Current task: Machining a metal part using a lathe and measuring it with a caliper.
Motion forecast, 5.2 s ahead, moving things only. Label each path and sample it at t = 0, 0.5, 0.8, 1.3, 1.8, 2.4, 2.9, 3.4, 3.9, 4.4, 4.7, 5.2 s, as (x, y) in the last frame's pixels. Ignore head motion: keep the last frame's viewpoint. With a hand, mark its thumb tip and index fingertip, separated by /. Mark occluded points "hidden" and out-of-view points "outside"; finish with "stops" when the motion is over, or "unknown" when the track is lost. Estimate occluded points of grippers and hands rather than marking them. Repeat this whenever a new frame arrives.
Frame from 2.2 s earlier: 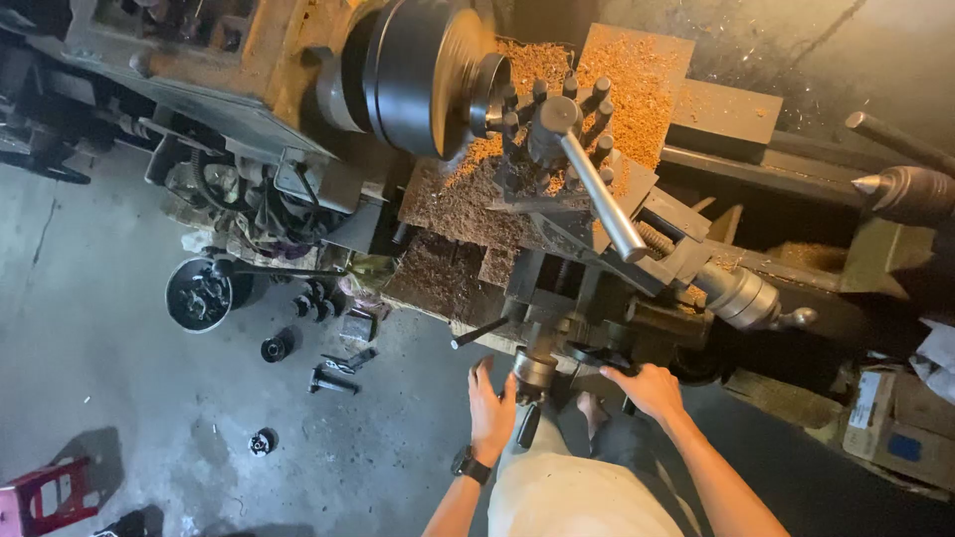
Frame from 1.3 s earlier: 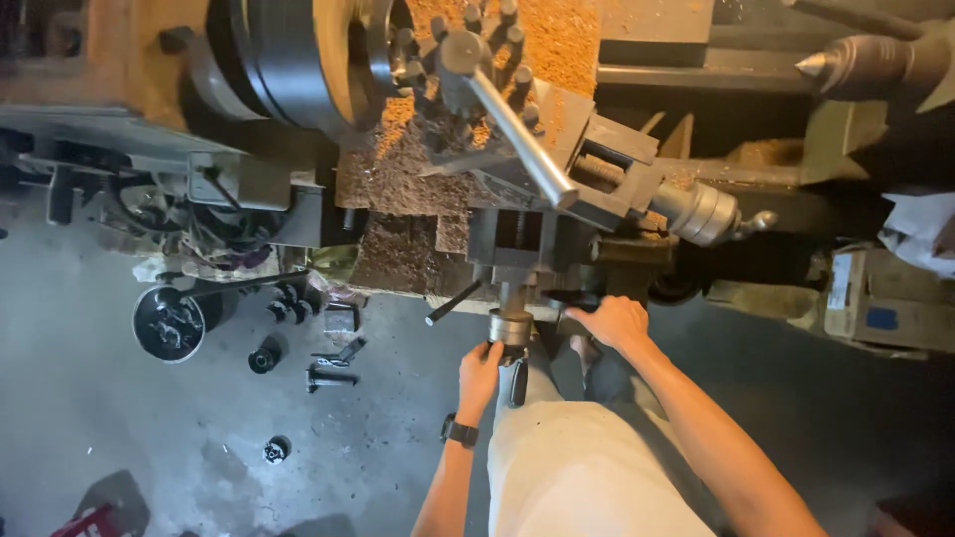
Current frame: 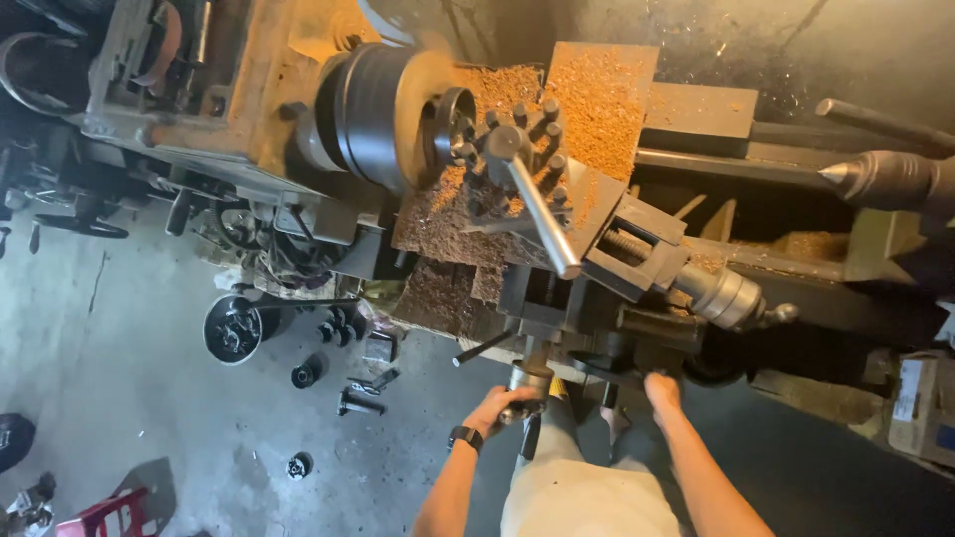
black carriage handwheel: (609, 368) (613, 372) (620, 375) (589, 359) (596, 377) (589, 374) (588, 375) (581, 377) (571, 371) (580, 378) (571, 370) (581, 381)
silver cross-slide crank with dial: (528, 394) (499, 391) stops
left hand: (533, 390)/(528, 397) (610, 389)/(602, 364) (629, 387)/(594, 389) (612, 380)/(597, 378) (602, 387)/(578, 382) (600, 391)/(582, 388) (599, 388)/(581, 385) (592, 392)/(576, 388) (597, 389)/(589, 384) (588, 390)/(557, 390) (588, 387)/(562, 384) (587, 396)/(564, 389)
right hand: (648, 376)/(650, 384) (640, 375)/(641, 372) (642, 375)/(646, 360) (617, 397)/(613, 369) (614, 409)/(618, 391) (634, 372)/(634, 376) (608, 406)/(612, 377) (624, 384)/(624, 391) (604, 376)/(606, 376) (621, 376)/(621, 376) (606, 376)/(608, 383) (627, 376)/(625, 386)

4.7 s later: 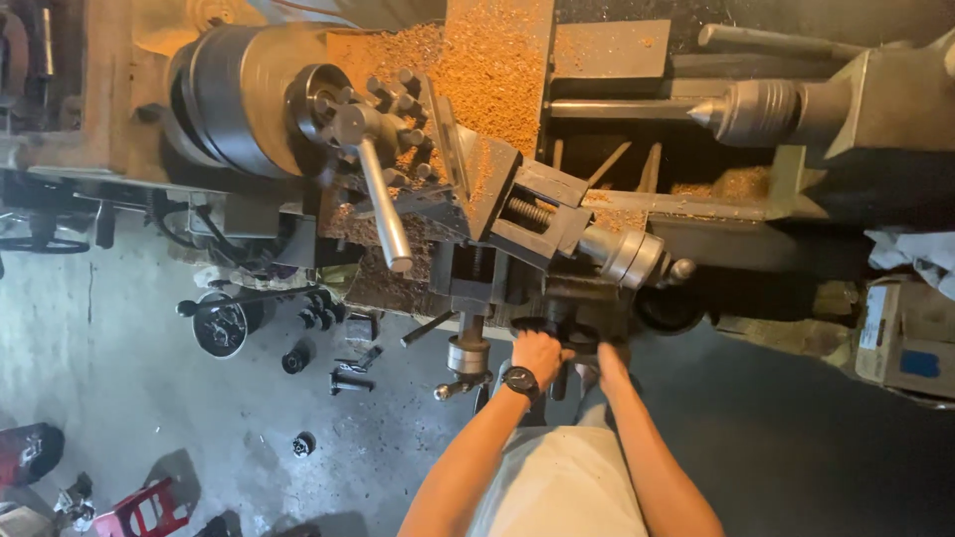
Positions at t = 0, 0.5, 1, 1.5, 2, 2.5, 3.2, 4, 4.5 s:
black carriage handwheel: (557, 337) (566, 347) (574, 346) (560, 332) (563, 330) (564, 313) (556, 309) (540, 331) (523, 325)
silver cross-slide crank with dial: (467, 367) (467, 367) (467, 367) (467, 367) (467, 367) (467, 367) (447, 349) (446, 351) (423, 368)
left hand: (570, 355)/(546, 353) (567, 366)/(545, 360) (575, 367)/(550, 359) (576, 352)/(563, 346) (560, 355)/(558, 338) (431, 371)/(416, 348) (442, 357)/(453, 359) (436, 343)/(414, 324) (524, 328)/(517, 337)
right hand: (594, 339)/(597, 346) (616, 337)/(616, 346) (626, 339)/(619, 343) (595, 335)/(589, 342) (610, 351)/(606, 321) (600, 315)/(592, 306) (603, 310)/(607, 301) (560, 347)/(573, 342) (521, 344)/(544, 339)

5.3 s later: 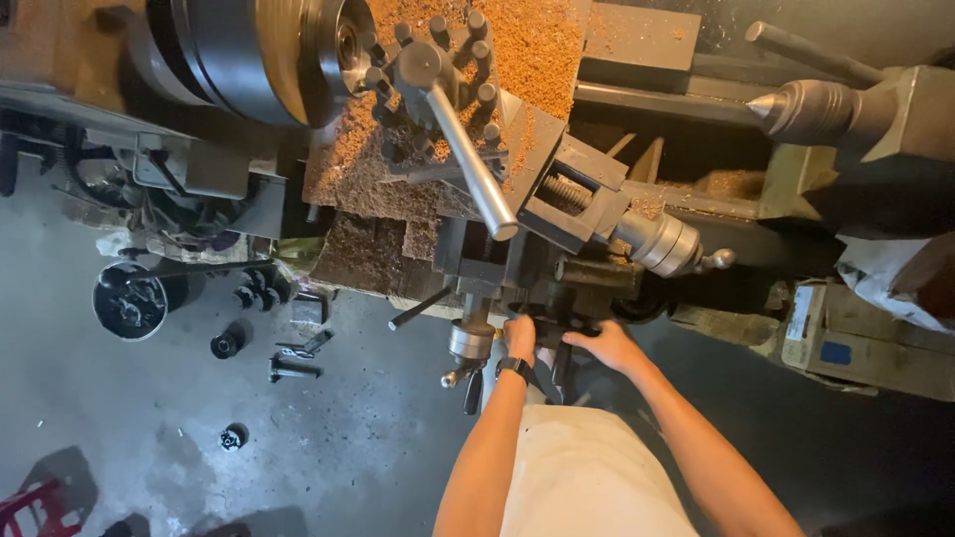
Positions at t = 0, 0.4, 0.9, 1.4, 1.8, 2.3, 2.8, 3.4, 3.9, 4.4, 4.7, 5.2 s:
black carriage handwheel: (555, 324) (552, 323) (568, 331) (556, 325) (563, 327) (557, 319) (567, 328) (555, 328) (561, 328) (563, 330) (570, 339) (580, 348)
left hand: (524, 344)/(527, 337) (543, 321)/(527, 326) (530, 325)/(533, 333) (546, 323)/(537, 327) (522, 323)/(523, 331) (556, 322)/(528, 318) (524, 334)/(520, 333) (548, 325)/(540, 324) (522, 324)/(524, 329) (551, 331)/(543, 330) (540, 331)/(540, 331) (575, 364)/(561, 341)
right hand: (563, 339)/(580, 333) (555, 340)/(579, 341) (562, 346)/(590, 339) (561, 341)/(586, 342) (566, 339)/(594, 331) (562, 335)/(591, 342) (563, 345)/(592, 334) (566, 346)/(587, 343) (561, 344)/(595, 335) (566, 349)/(596, 354) (578, 358)/(606, 351) (589, 359)/(620, 370)

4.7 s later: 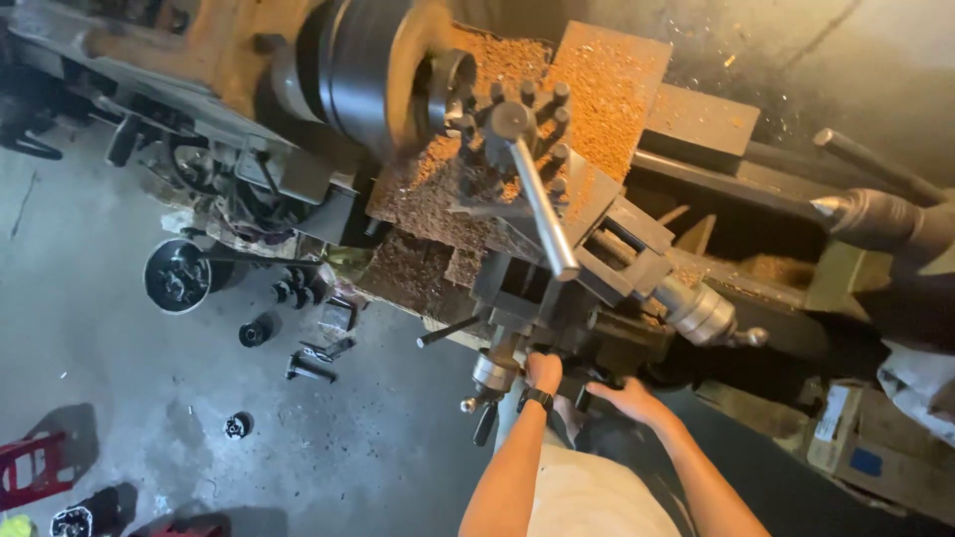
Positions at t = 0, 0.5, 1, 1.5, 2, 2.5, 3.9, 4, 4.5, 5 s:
black carriage handwheel: (575, 371) (584, 378) (576, 376) (592, 363) (577, 359) (586, 363) (609, 377) (602, 377) (595, 375) (595, 396)
silver cross-slide crank with dial: (492, 382) (492, 382) (504, 395) (518, 378) (500, 382) (508, 379) (539, 400) stops
left hand: (546, 360)/(546, 361) (578, 390)/(568, 365) (489, 396)/(479, 378) (507, 382)/(501, 388) (511, 382)/(503, 387) (521, 371)/(506, 380) (636, 401)/(608, 392) (631, 399)/(605, 392) (624, 399)/(611, 394) (617, 417)/(591, 414)
right hand: (581, 388)/(608, 389) (591, 392)/(618, 410) (576, 389)/(610, 407) (582, 372)/(613, 384) (586, 363)/(608, 380) (633, 377)/(631, 384) (652, 389)/(647, 388) (638, 383)/(632, 383) (633, 383)/(627, 387) (623, 400)/(627, 389)

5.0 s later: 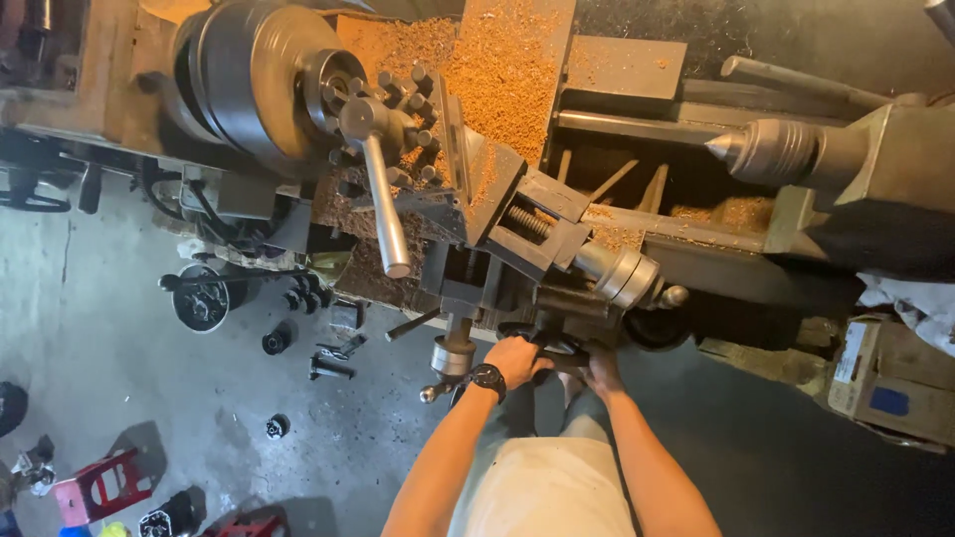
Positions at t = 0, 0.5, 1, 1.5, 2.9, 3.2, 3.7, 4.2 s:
black carriage handwheel: (545, 345) (539, 339) (535, 342) (536, 339) (533, 336) (533, 335) (523, 324) (514, 325)
left hand: (547, 365)/(527, 363) (550, 359)/(542, 357) (541, 366)/(531, 361) (536, 359)/(520, 359) (521, 350)/(504, 343) (526, 351)/(506, 346) (531, 343)/(512, 340) (530, 345)/(516, 339)
right hand: (582, 344)/(588, 332) (575, 339)/(581, 347) (570, 344)/(571, 353) (576, 339)/(573, 330) (573, 338)/(567, 334) (579, 328)/(578, 323) (566, 319)/(579, 320) (549, 331)/(546, 336)

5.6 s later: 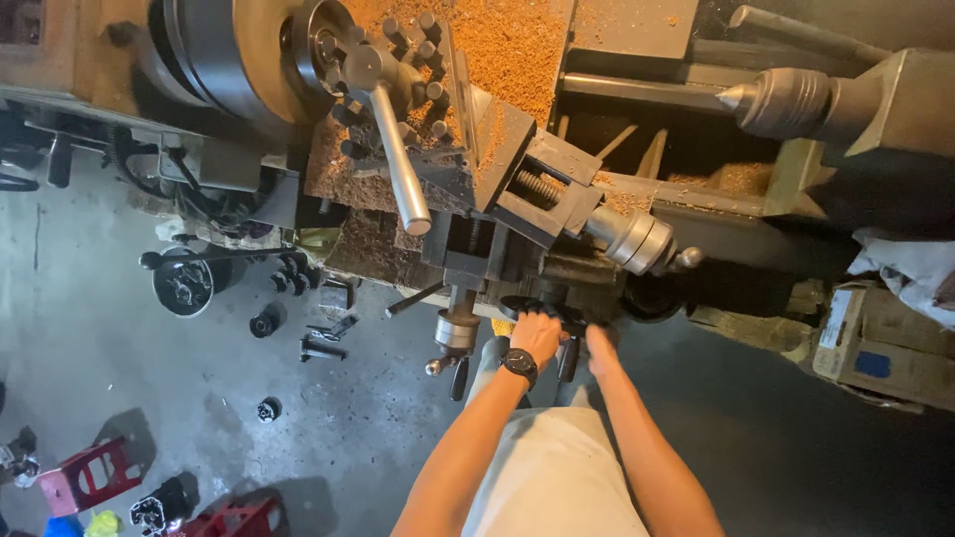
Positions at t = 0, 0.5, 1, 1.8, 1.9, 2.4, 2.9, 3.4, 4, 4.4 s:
black carriage handwheel: (546, 315) (538, 314) (548, 326) (527, 312) (527, 312) (524, 319) (549, 325) (580, 333) (578, 323) (554, 318)
left hand: (561, 336)/(549, 332) (558, 334)/(551, 329) (540, 340)/(520, 335) (540, 333)/(530, 329) (539, 334)/(530, 329) (538, 337)/(532, 334) (494, 352)/(490, 327) (483, 385)/(484, 363) (499, 391)/(503, 369) (511, 384)/(513, 360)
right hand: (586, 317)/(593, 322) (573, 315)/(575, 321) (592, 318)/(596, 317) (563, 319)/(564, 324) (565, 318)/(565, 325) (566, 316)/(558, 315) (581, 358)/(579, 372) (566, 369)/(559, 385) (599, 355)/(623, 361) (564, 335)/(582, 338)

